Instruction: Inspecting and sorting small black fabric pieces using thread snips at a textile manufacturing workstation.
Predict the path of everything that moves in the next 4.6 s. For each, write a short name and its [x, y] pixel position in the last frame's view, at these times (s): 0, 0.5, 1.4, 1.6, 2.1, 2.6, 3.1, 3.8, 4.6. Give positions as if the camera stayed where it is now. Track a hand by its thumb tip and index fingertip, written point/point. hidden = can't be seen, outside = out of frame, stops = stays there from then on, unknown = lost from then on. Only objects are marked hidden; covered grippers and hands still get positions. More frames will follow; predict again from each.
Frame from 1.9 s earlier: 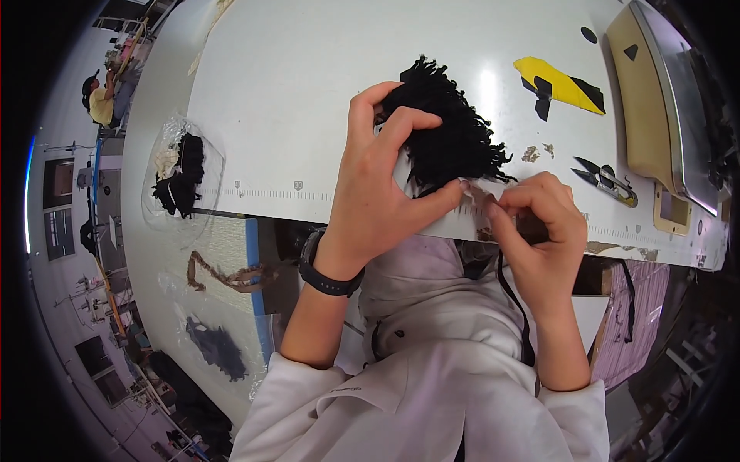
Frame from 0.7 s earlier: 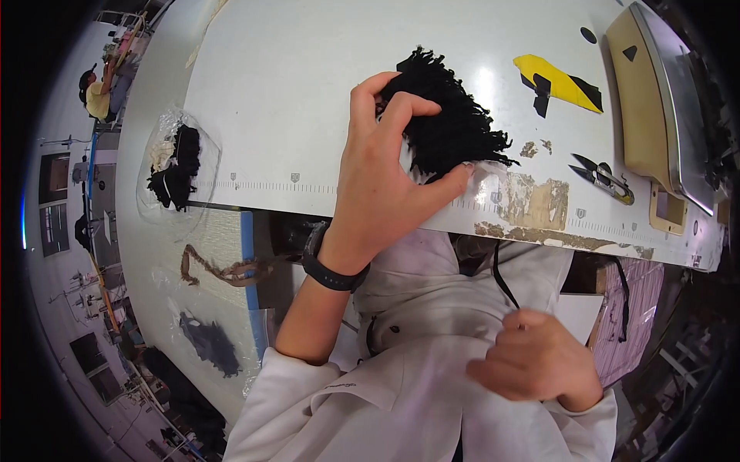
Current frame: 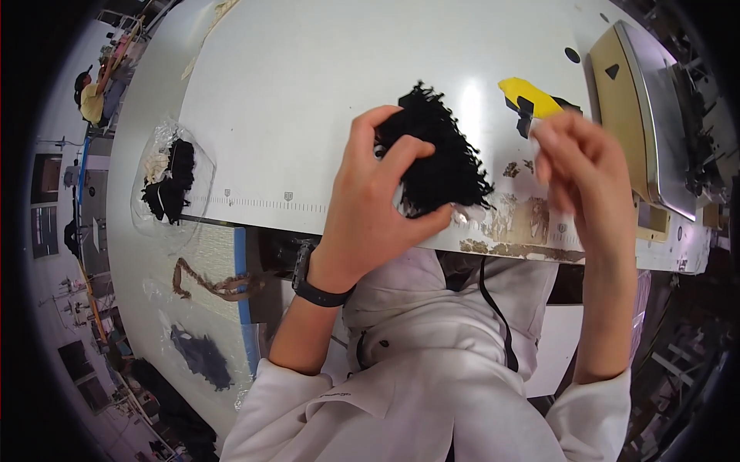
bundle of black fabric pieces: [435, 152] [453, 171] [427, 150] [419, 142] [410, 139] [410, 135] [415, 137] [398, 134] [417, 146]
white tag with pink string: [468, 214] [470, 239] [469, 210] [462, 194] [451, 184] [456, 180] [456, 184] [446, 169] [448, 194]
left hand: [428, 198]/[422, 150] [451, 226]/[448, 172] [437, 199]/[420, 147] [428, 190]/[413, 140] [415, 181]/[395, 135] [415, 173]/[393, 129] [415, 171]/[389, 102] [414, 174]/[393, 108] [429, 191]/[415, 122]
right hand: [537, 129]/[527, 141] [414, 98]/[427, 109] [472, 279]/[480, 234] [461, 289]/[455, 282] [498, 242]/[486, 267] [514, 209]/[493, 185] [460, 216]/[456, 229] [444, 117]/[451, 131] [383, 94]/[401, 93]

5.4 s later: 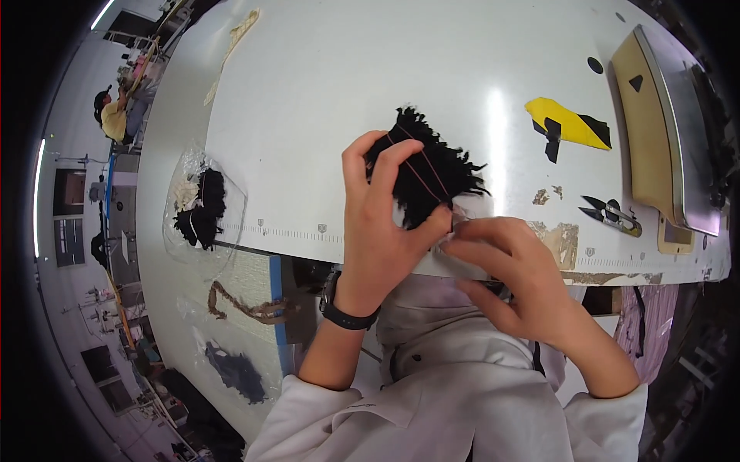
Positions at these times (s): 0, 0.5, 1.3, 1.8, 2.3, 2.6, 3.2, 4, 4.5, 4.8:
bundle of black fabric pieces: [425, 165] [424, 170] [436, 175] [441, 176] [424, 171] [428, 168] [430, 181] [425, 178] stops
white tag with pink string: [459, 216] [458, 218] [475, 212] [483, 216] [470, 200] hidden hidden [502, 256] stops
cream checked fabric strip: [235, 40] [235, 40] [235, 40] [235, 40] [235, 40] [235, 40] [235, 40] [235, 40] [230, 26] outside
left hand: [440, 207]/[419, 146] [436, 208]/[394, 128] [442, 209]/[419, 131] [442, 212]/[425, 132] [442, 203]/[396, 121] [447, 229]/[374, 117] [432, 221]/[387, 121] [255, 58]/[221, 58] [226, 22]/[228, 30] outside
right hand: [469, 285]/[456, 251] [450, 290]/[441, 246] [466, 245]/[457, 233] [470, 249]/[459, 234] [479, 261]/[471, 223] [503, 240]/[509, 171] [559, 189]/[566, 142] [551, 272]/[561, 245] [607, 262]/[619, 233] outside

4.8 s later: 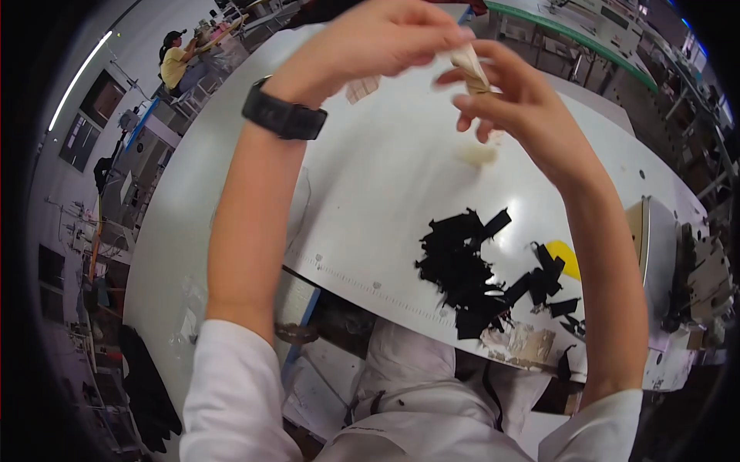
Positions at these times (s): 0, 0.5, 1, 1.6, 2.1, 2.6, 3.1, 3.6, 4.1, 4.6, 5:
bundle of black fabric pieces: [462, 273] [462, 273] [462, 270] [463, 275] [470, 290] [471, 300] [472, 303] [477, 307] [479, 306] [483, 309] [489, 309]
white tag with pink string: [498, 341] [498, 341] hidden hidden hidden hidden hidden [494, 334] [502, 335] [522, 331] [596, 262]
cream checked fabric strip: [472, 69] [383, 182] [370, 210] stops
left hand: [470, 42]/[461, 68] [361, 239]/[349, 221] [455, 335]/[451, 312] [441, 305]/[437, 269] [447, 304]/[453, 279] [459, 319]/[458, 272] [464, 329]/[463, 274] [467, 327]/[478, 295] [468, 327]/[479, 293] [476, 331]/[481, 293] [475, 330]/[483, 295]
right hand: [471, 104]/[470, 59] [540, 202]/[543, 173] [489, 330]/[495, 289] [490, 329]/[495, 276] [482, 323]/[485, 276] [483, 326]/[476, 278] [491, 327]/[480, 285] [491, 327]/[490, 283] [515, 339]/[516, 332] [533, 337]/[534, 334] [596, 270]/[602, 266]

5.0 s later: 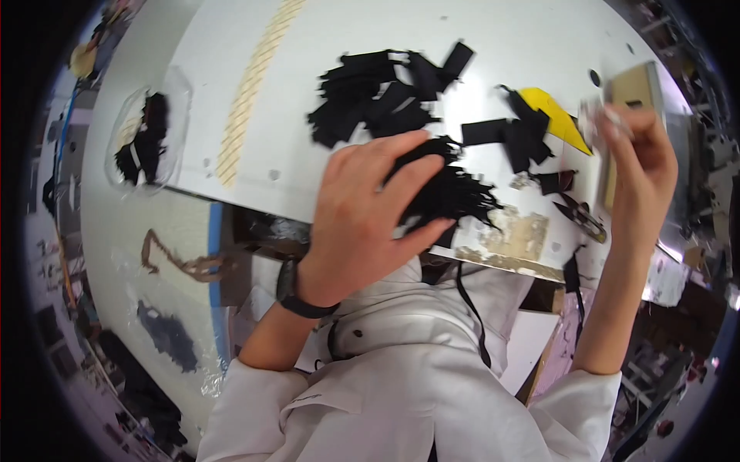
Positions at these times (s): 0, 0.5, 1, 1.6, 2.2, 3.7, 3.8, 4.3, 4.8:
bundle of black fabric pieces: [445, 187] [429, 177] [429, 166] [423, 160] [431, 162] [440, 171] [428, 170] [430, 174] [422, 194]
white tag with pink string: [595, 119] [582, 97] stops
small black fabric piece: [571, 274] [570, 267] [475, 255] [422, 230] [434, 234] hidden hidden hidden hidden
left hand: [429, 219]/[430, 164] [413, 205]/[421, 151] [411, 197]/[418, 141] [406, 191]/[421, 140] [405, 190]/[420, 144] [404, 199]/[429, 122] [402, 172]/[405, 101] [416, 181]/[397, 97] [404, 232]/[412, 147]
right hand: [600, 128]/[608, 124] [577, 283]/[588, 277] [495, 269]/[493, 246] [458, 242]/[452, 226] [461, 238]/[459, 219] [452, 212]/[454, 104] [439, 214]/[438, 104] [444, 211]/[432, 113] [451, 235]/[438, 127]

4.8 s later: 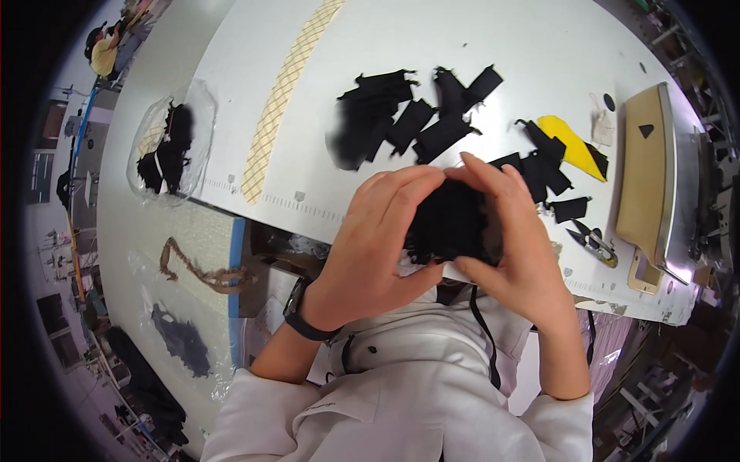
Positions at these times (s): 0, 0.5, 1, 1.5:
bundle of black fabric pieces: [447, 222] [445, 234] [447, 238] [452, 244]
small black fabric piece: [505, 164] [505, 164] [511, 180] [495, 192]
left hand: [428, 257]/[440, 177] [422, 262]/[438, 198] [426, 269]/[442, 207] [429, 276]/[451, 212]
right hand: [472, 261]/[466, 159] [532, 199]/[555, 181] [513, 196]/[525, 177] [508, 191]/[494, 182]

